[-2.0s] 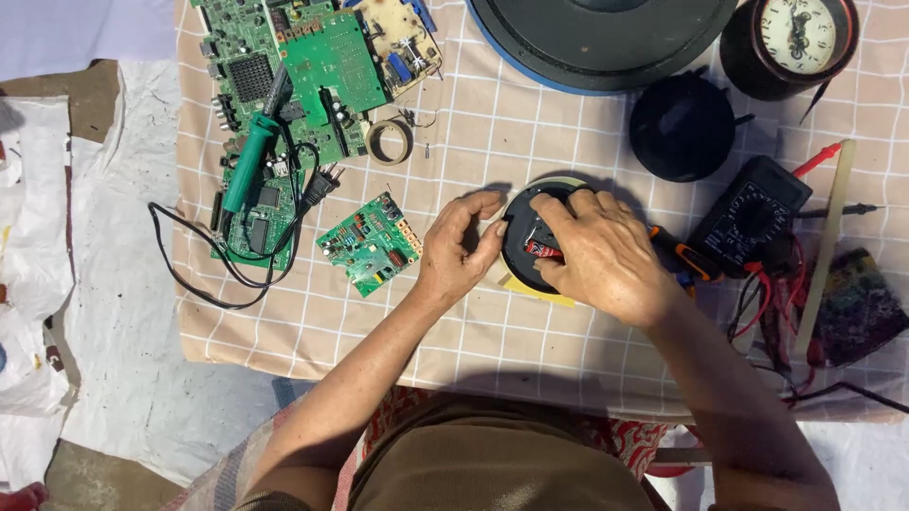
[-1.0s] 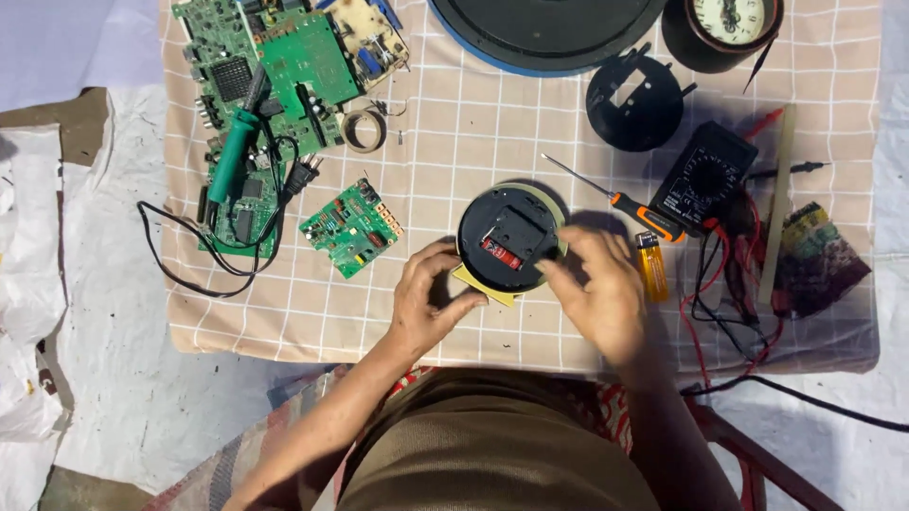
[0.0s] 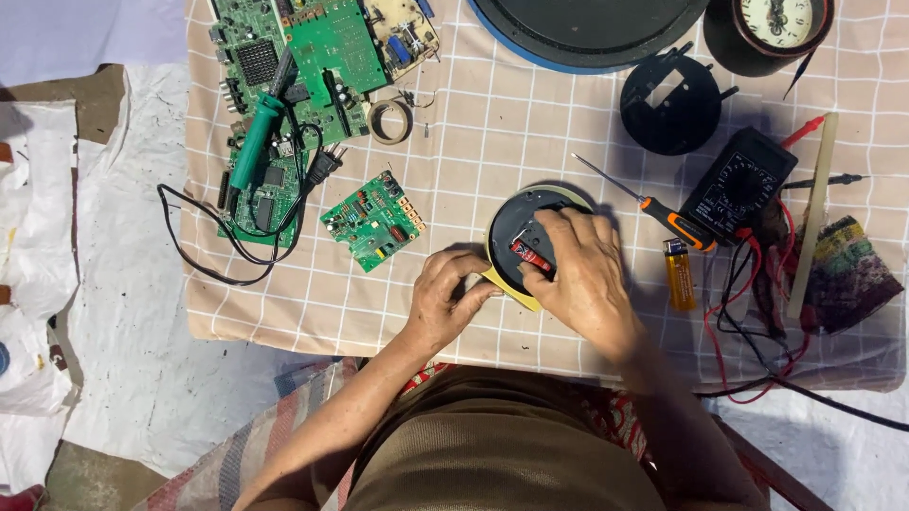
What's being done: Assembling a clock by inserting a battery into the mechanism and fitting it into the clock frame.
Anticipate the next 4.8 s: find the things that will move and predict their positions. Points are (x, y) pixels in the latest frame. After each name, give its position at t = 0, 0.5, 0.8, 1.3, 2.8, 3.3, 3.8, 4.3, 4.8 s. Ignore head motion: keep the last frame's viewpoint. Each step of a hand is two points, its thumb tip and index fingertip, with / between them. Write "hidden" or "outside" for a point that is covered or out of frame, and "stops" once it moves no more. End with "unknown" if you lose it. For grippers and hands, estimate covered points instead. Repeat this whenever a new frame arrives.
yellow round clock frame: (541, 240) (545, 243) (545, 241) (546, 242) (550, 246) stops
black clock mechanism with red battery: (537, 243) (543, 243) (542, 241) (544, 243) (549, 246) (552, 249) (557, 248) (553, 245) (551, 245)
left hand: (500, 286)/(487, 264) (502, 287)/(493, 268) (500, 285)/(492, 269) (500, 285)/(494, 269) (504, 285)/(498, 269) (507, 287)/(500, 269) (560, 337)/(513, 256) (549, 312)/(510, 254) (547, 312)/(509, 252)
right hand: (529, 268)/(539, 215) (534, 269)/(544, 213) (533, 269)/(545, 211) (531, 269)/(551, 210) (547, 275)/(534, 230) (627, 241)/(632, 220) (581, 266)/(598, 233) (539, 272)/(555, 221) (539, 269)/(557, 215)

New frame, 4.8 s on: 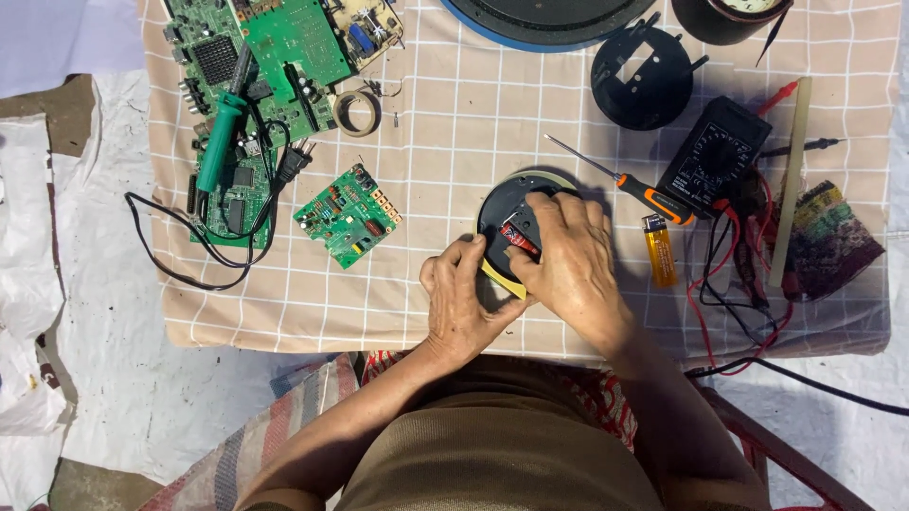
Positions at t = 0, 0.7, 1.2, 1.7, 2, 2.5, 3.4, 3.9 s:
left hand: (528, 296)/(483, 239) (525, 295)/(486, 238) (528, 297)/(487, 238) (527, 299)/(489, 240) (528, 299)/(489, 239) (526, 298)/(488, 236) (513, 285)/(476, 215) (514, 284)/(477, 215)
right hand: (517, 254)/(531, 198) (516, 259)/(529, 195) (513, 251)/(535, 193) (511, 251)/(525, 197) (512, 252)/(524, 196) (577, 220)/(587, 195) (546, 260)/(527, 201) (559, 254)/(517, 208)

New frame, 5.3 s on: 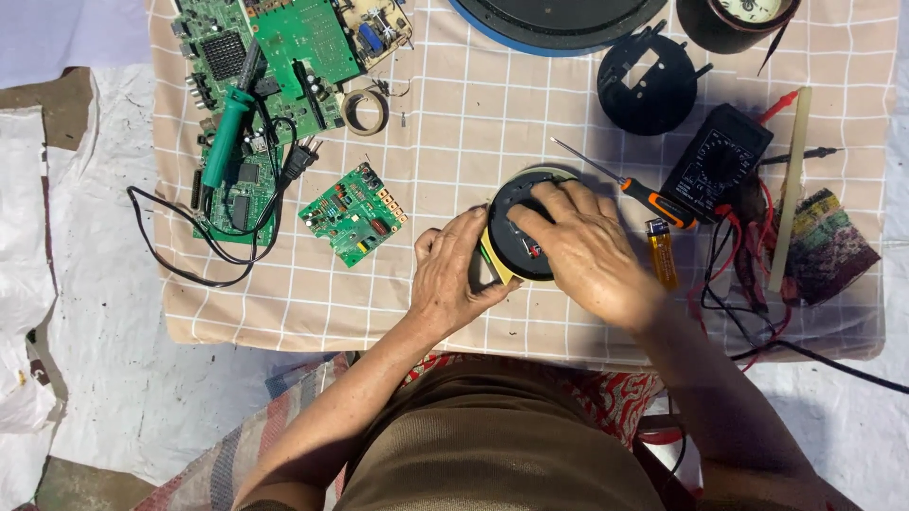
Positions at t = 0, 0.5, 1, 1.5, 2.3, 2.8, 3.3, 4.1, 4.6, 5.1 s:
yellow round clock frame: (538, 223) (538, 223) (537, 223) (537, 223) (540, 223) (536, 199) (531, 171) (538, 134) (522, 145) (537, 136)
black clock mechanism with red battery: (541, 224) (539, 225) (539, 223) (538, 224) (536, 224) (531, 200) (528, 174) (533, 139) (520, 151) (532, 139)
left hand: (518, 283)/(485, 212) (518, 283)/(483, 213) (518, 283)/(484, 213) (517, 284)/(483, 214) (517, 283)/(482, 213) (515, 271)/(459, 175) (502, 199)/(463, 136) (477, 102)/(471, 79) (462, 88)/(462, 71) (478, 92)/(475, 69)
right hand: (549, 255)/(515, 212) (519, 252)/(537, 194) (533, 263)/(520, 193) (521, 254)/(529, 201) (578, 227)/(599, 197) (573, 201)/(574, 173) (569, 192)/(578, 178) (595, 137)/(594, 118) (588, 134)/(583, 133) (578, 153)/(589, 116)

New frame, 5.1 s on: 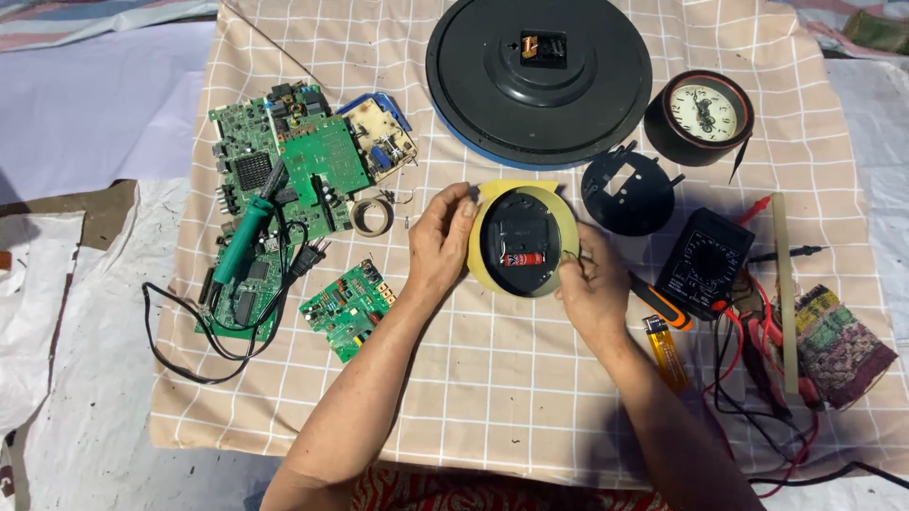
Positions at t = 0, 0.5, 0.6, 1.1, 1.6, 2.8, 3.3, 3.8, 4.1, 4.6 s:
orange and black screwdriver: (642, 290) (642, 290) (642, 290) (642, 290) (642, 290) (626, 274) (638, 235) (656, 228) (662, 221) (674, 218)
left hand: (467, 202)/(466, 184) (479, 223)/(480, 183) (479, 225)/(480, 183) (499, 241)/(485, 182) (494, 231)/(484, 187) (481, 223)/(490, 202) (484, 225)/(495, 202) (487, 226)/(494, 202) (485, 224)/(495, 201) (482, 219)/(493, 199)
right hand: (564, 255)/(572, 222) (568, 239)/(585, 214) (549, 242)/(570, 206) (558, 247)/(571, 211) (560, 247)/(571, 216) (609, 282)/(619, 268) (634, 249)/(641, 226) (686, 233)/(669, 218) (679, 229)/(672, 202) (703, 220)/(697, 207)

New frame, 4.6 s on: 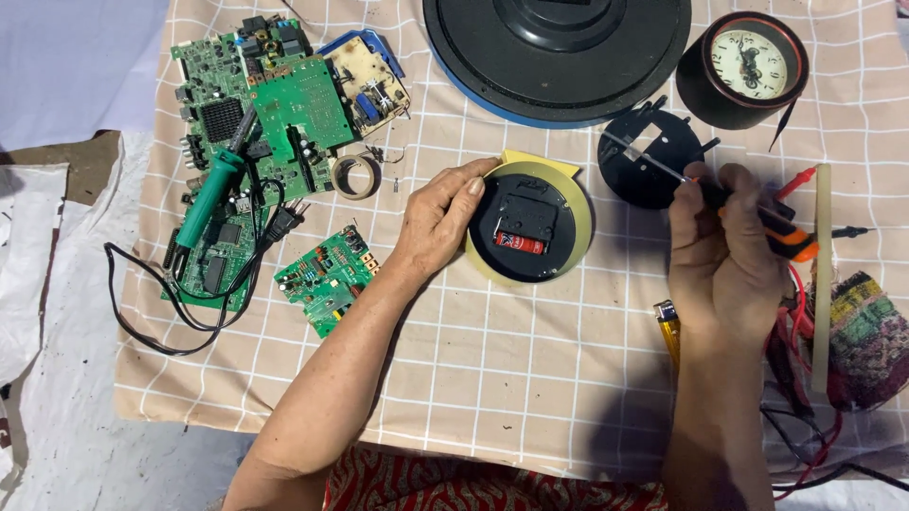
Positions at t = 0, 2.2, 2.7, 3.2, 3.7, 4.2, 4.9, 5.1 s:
orange and black screwdriver: (710, 192) hidden (835, 415) (828, 350) (669, 202) (653, 212) (650, 207) (642, 205)
orange lighter: (670, 332) (688, 338) (672, 340) (522, 229) (413, 195) (414, 193) (415, 218) (422, 222)
left hand: (478, 184)/(493, 162) (716, 380)/(691, 362) (638, 374)/(681, 337) (510, 256)/(520, 181) (443, 207)/(431, 185) (438, 206)/(437, 160) (440, 207)/(432, 239) (418, 207)/(445, 245)

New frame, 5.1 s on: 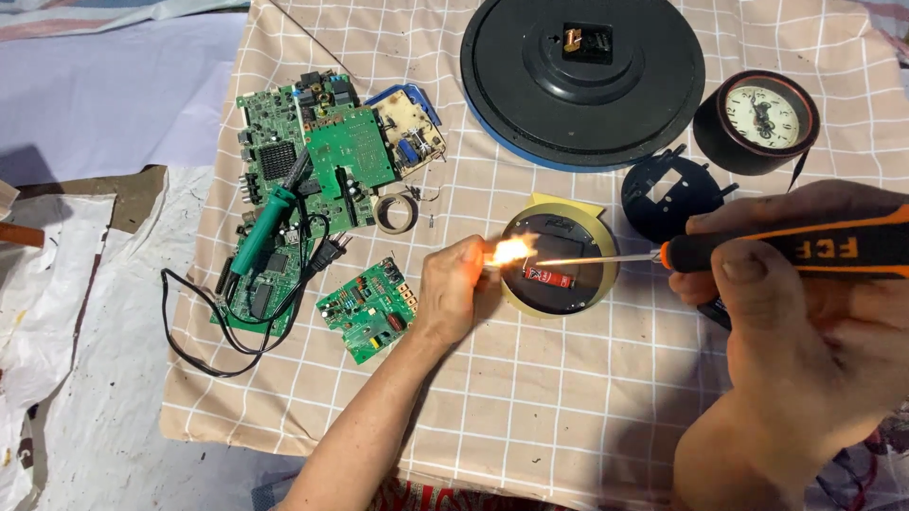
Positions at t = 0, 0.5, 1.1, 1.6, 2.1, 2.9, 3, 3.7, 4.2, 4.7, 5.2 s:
orange and black screwdriver: (710, 253) (681, 237) (653, 195) (616, 184) (599, 184) (613, 187) (608, 187) (599, 188) (643, 191) (646, 200) (637, 203)
orange lighter: (483, 261) (491, 263) (470, 236) (472, 237) (474, 237) (477, 236) (477, 236) (478, 236) (487, 239) (488, 242) (486, 247)
left hand: (473, 246)/(493, 281) (478, 246)/(497, 283) (444, 235)/(461, 263) (450, 229)/(457, 262) (453, 228)/(464, 263) (456, 228)/(468, 262) (457, 228)/(467, 260) (460, 229)/(464, 263) (482, 230)/(468, 270) (487, 234)/(467, 272) (472, 231)/(492, 266)
right hand: (741, 231)/(757, 220) (692, 219)/(687, 210) (641, 175)/(655, 189) (597, 170)/(629, 181) (575, 176)/(633, 200) (604, 184)/(621, 186) (601, 185)/(619, 178) (583, 186)/(604, 183) (643, 175)/(666, 163) (641, 179)/(671, 172) (634, 184)/(663, 179)

